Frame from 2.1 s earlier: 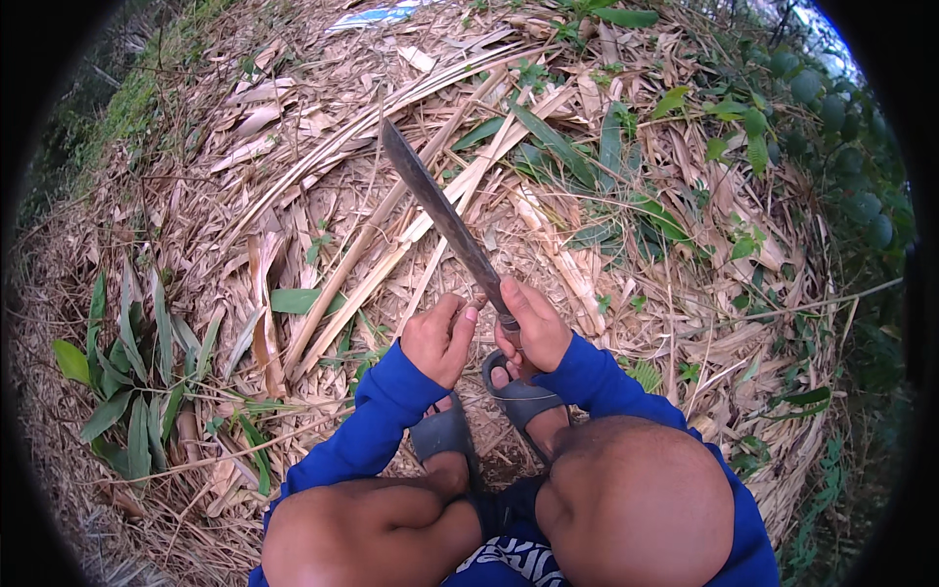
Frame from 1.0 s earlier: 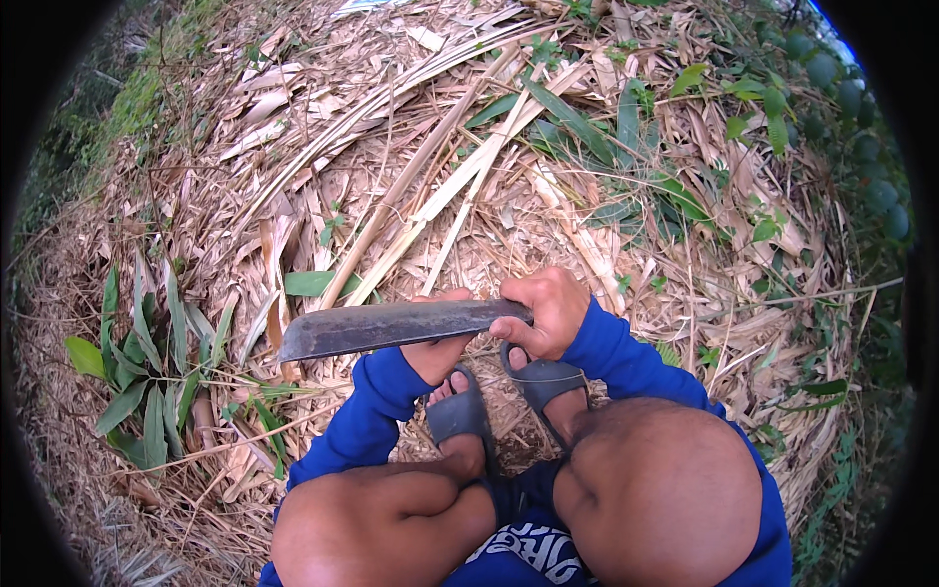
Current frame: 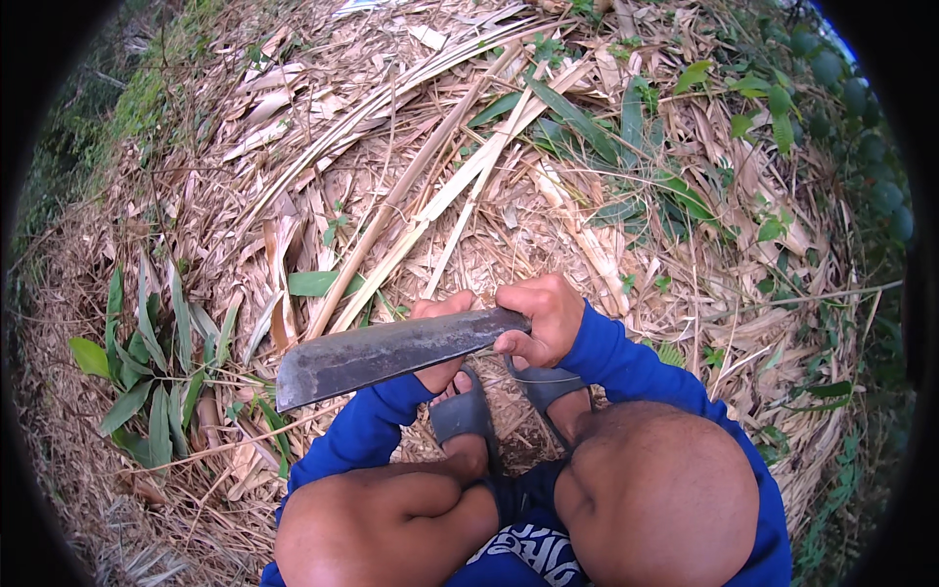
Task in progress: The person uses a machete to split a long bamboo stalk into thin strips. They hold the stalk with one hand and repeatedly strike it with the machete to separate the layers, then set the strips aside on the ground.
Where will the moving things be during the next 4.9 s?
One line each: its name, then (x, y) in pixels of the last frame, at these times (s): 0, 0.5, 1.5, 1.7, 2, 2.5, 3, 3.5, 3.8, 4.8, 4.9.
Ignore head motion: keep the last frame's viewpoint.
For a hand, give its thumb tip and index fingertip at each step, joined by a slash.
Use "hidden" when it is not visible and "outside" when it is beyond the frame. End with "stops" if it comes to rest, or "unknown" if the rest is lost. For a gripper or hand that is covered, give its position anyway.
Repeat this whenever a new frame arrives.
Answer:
machete: (418, 345) (431, 343) (429, 325) (440, 299) (454, 246) (410, 314) (404, 330) (410, 315) (409, 314) (466, 178) (474, 169)
flat pale bamboo strip: hidden hidden hidden hidden (448, 294) hidden hidden hidden hidden (472, 313) (475, 314)
left hand: (480, 334)/(467, 324) (479, 331)/(477, 316) (475, 316)/(476, 315) (469, 308)/(466, 302) (469, 293)/(455, 280) (466, 308)/(474, 303) (482, 315)/(482, 308) (483, 319)/(486, 310) (481, 323)/(481, 295) (485, 313)/(476, 298) (489, 315)/(477, 302)
right hand: (489, 352)/(517, 320) (500, 349)/(526, 319) (497, 339)/(523, 317) (506, 322)/(525, 321) (516, 301)/(530, 313) (481, 339)/(517, 312) (477, 353)/(514, 319) (481, 344)/(521, 316) (480, 338)/(520, 314) (497, 315)/(508, 310) (495, 313)/(503, 304)

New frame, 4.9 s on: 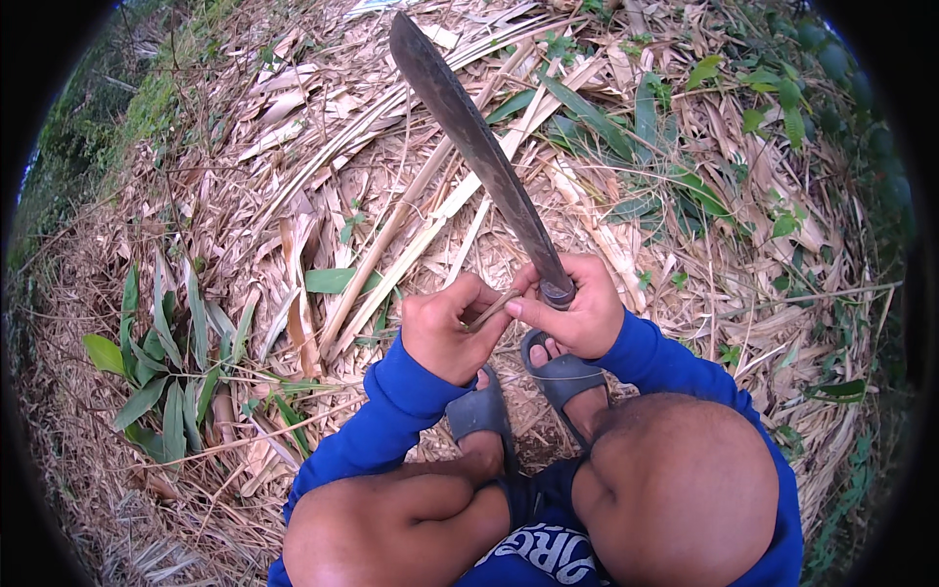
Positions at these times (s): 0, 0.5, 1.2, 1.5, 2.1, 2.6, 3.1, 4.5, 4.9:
machete: (490, 164) (612, 157) (586, 144) (507, 186) (449, 271) (449, 280) (471, 220) (507, 183) (516, 192)
flat pale bamboo strip: (493, 308) (518, 294) (577, 224) (524, 156) (546, 167) (536, 172) (537, 178) (531, 214) (527, 225)
left hand: (507, 309)/(495, 296) (487, 362)/(479, 298) (470, 327)/(476, 321) (469, 292)/(473, 278) (488, 309)/(499, 314) (482, 305)/(492, 310) (481, 312)/(481, 277) (456, 350)/(459, 321) (445, 361)/(449, 334)
right hand: (513, 307)/(521, 298) (576, 234)/(577, 238) (660, 192)/(664, 171) (557, 261)/(576, 266) (503, 305)/(536, 284) (506, 296)/(539, 282) (518, 264)/(554, 258) (548, 235)/(583, 234) (568, 218)/(597, 220)

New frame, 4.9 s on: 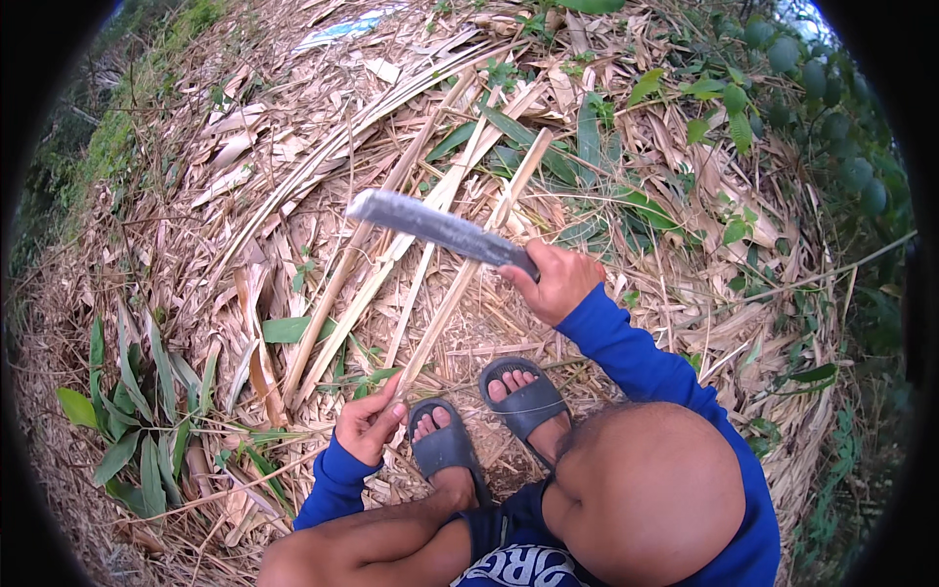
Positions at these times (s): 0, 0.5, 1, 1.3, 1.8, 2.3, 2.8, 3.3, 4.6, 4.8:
machete: (458, 235) (464, 240) (472, 223) (485, 199) (409, 269) (372, 332) (376, 351) (378, 344) (374, 340) (381, 343)
flat pale bamboo strip: (471, 266) (470, 283) (465, 293) (469, 297) (407, 271) (431, 242) (451, 244) (453, 241) (454, 234) (474, 237)
left hand: (403, 407)/(404, 379) (395, 422)/(396, 392) (393, 433)/(394, 403) (393, 432)/(393, 401) (377, 367)/(385, 339) (413, 357)/(419, 333) (433, 375)/(412, 322) (434, 366)/(420, 324) (443, 372)/(436, 339) (449, 369)/(445, 343)
right hand: (510, 257)/(541, 254) (525, 237)/(554, 238) (532, 239)/(562, 241) (547, 216)/(575, 223) (469, 306)/(497, 299) (426, 357)/(462, 333) (437, 373)/(473, 345) (438, 368)/(474, 340) (441, 367)/(466, 343) (446, 366)/(472, 342)

